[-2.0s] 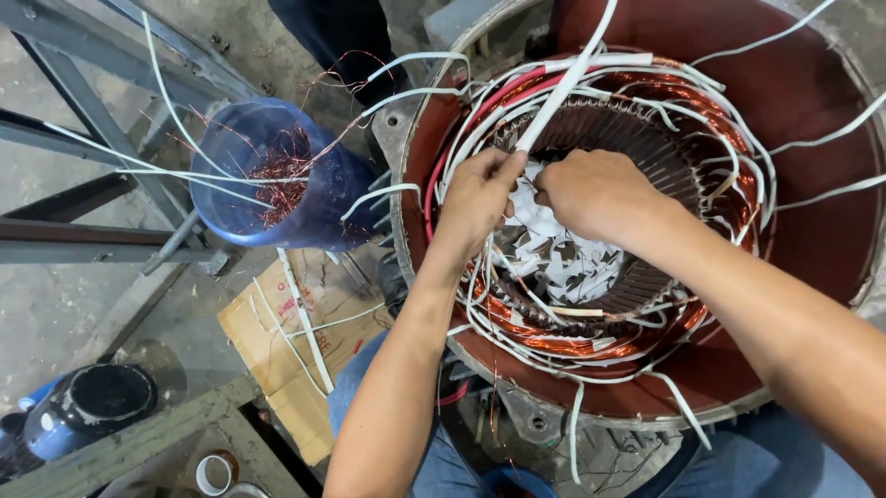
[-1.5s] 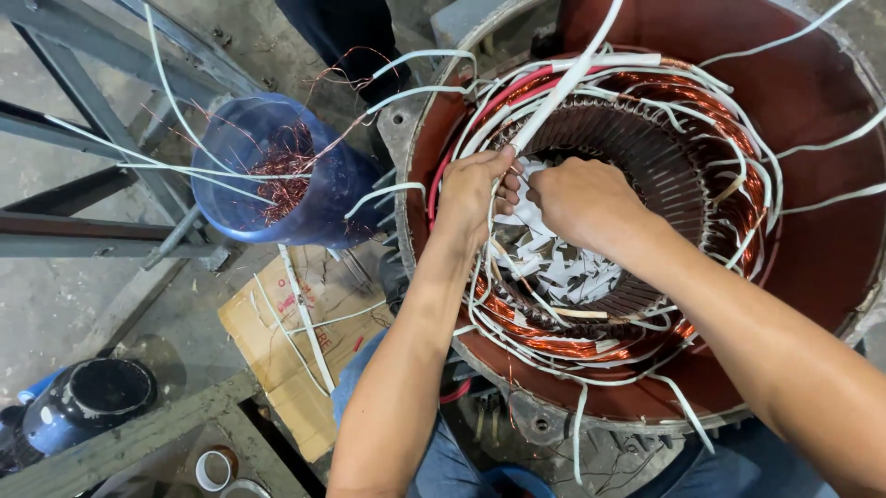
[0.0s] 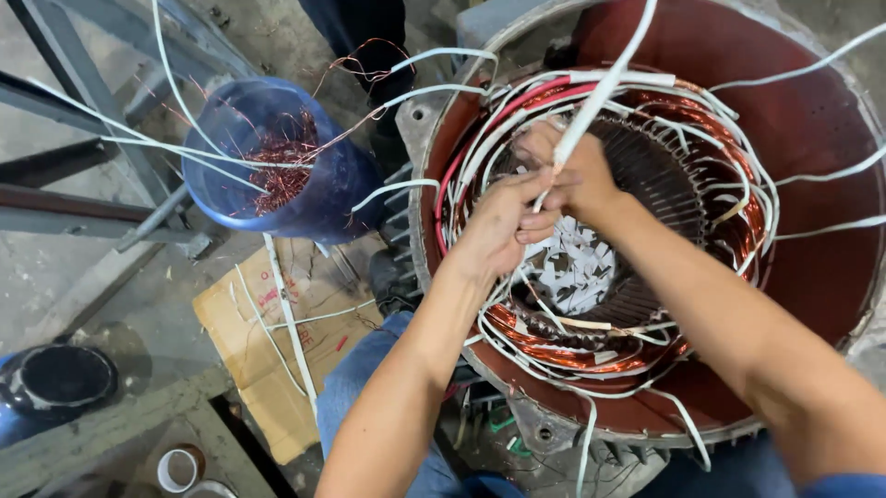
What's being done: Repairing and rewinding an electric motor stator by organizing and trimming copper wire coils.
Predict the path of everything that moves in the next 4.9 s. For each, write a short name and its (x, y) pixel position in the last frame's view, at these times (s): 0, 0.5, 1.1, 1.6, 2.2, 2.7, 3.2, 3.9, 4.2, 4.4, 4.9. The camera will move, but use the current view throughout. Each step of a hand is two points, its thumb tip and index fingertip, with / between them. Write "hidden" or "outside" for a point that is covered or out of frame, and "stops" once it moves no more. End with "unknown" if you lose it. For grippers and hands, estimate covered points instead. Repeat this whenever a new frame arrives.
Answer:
thick white-sleeved lead wire: (595, 100) (603, 107) (603, 106) (607, 108) (595, 104) (604, 106) (599, 109) (603, 106) (602, 110) (585, 147) (627, 80)
left hand: (548, 164)/(556, 180) (563, 176)/(583, 179) (562, 176)/(580, 182) (561, 179)/(581, 184) (554, 180)/(575, 177) (560, 186)/(576, 183) (553, 183)/(574, 183) (562, 185)/(583, 182) (556, 185)/(574, 183) (564, 192)/(575, 188) (563, 194)/(577, 200)
right hand: (519, 143)/(518, 150) (594, 169)/(571, 152) (598, 170)/(580, 155) (576, 172)/(570, 169) (561, 164)/(561, 165) (570, 164)/(571, 171) (570, 176)/(565, 165) (563, 169)/(567, 167) (579, 160)/(576, 163) (602, 134)/(584, 121) (541, 171)/(540, 168)

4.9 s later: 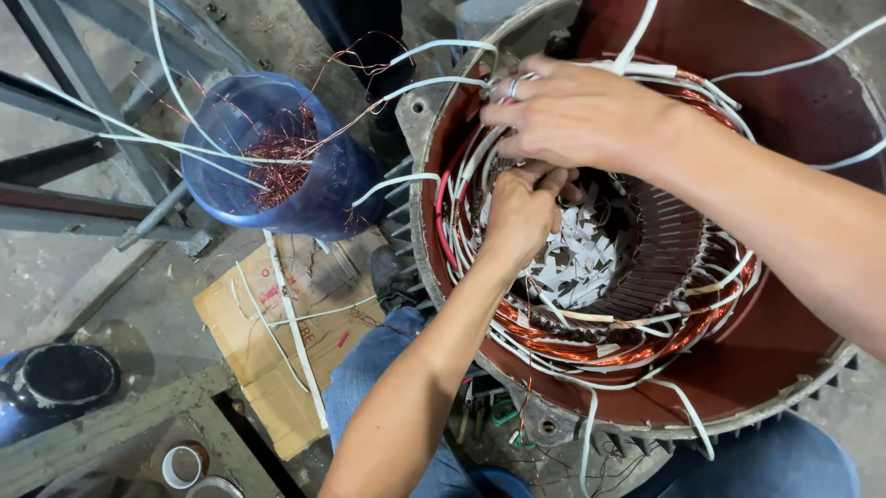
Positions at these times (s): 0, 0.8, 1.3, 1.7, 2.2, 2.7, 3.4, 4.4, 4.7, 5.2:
thick white-sleeved lead wire: (627, 53) (609, 69) (604, 81) (601, 88) (599, 80) (580, 74) (615, 78) (602, 77) (608, 79) (603, 91)
thin bare copper wire strands: hidden hidden (571, 171) (577, 160) (563, 169) (533, 155) (555, 147) (571, 162) stops
left hand: (563, 174)/(577, 180) (549, 178)/(559, 188) (538, 152)/(558, 165) (558, 160)/(562, 178) (531, 148)/(551, 171) (529, 144)/(549, 163) (572, 165)/(592, 165) (547, 160)/(565, 175) (555, 158)/(563, 181) (553, 162)/(551, 187)
right hand: (540, 150)/(539, 148) (557, 151)/(553, 173) (609, 207)/(593, 223) (656, 135)/(628, 133) (590, 184)/(592, 194) (513, 146)/(531, 147) (615, 175)/(607, 161) (607, 197)/(593, 206) (622, 197)/(591, 202) (581, 170)/(595, 196)

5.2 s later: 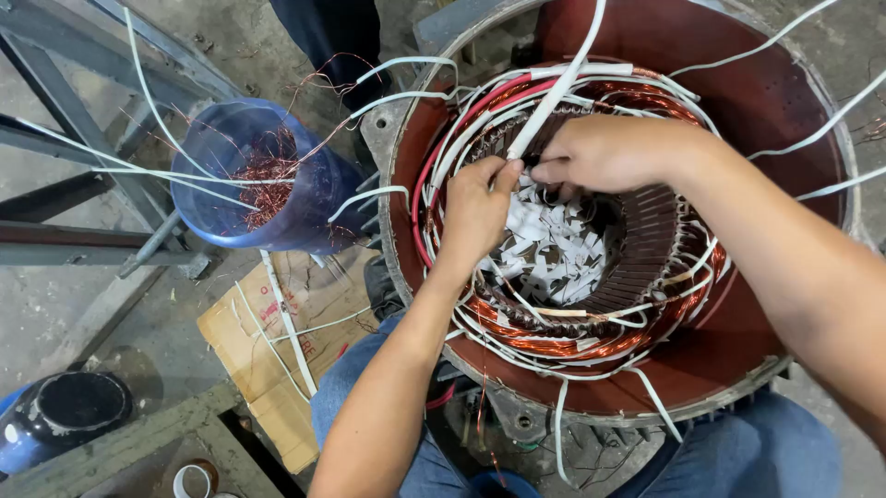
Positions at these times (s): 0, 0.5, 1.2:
left hand: (516, 163)/(518, 187) (503, 162)/(516, 183) (493, 154)/(505, 176)
right hand: (544, 169)/(560, 193) (536, 182)/(542, 193) (575, 168)/(569, 182)

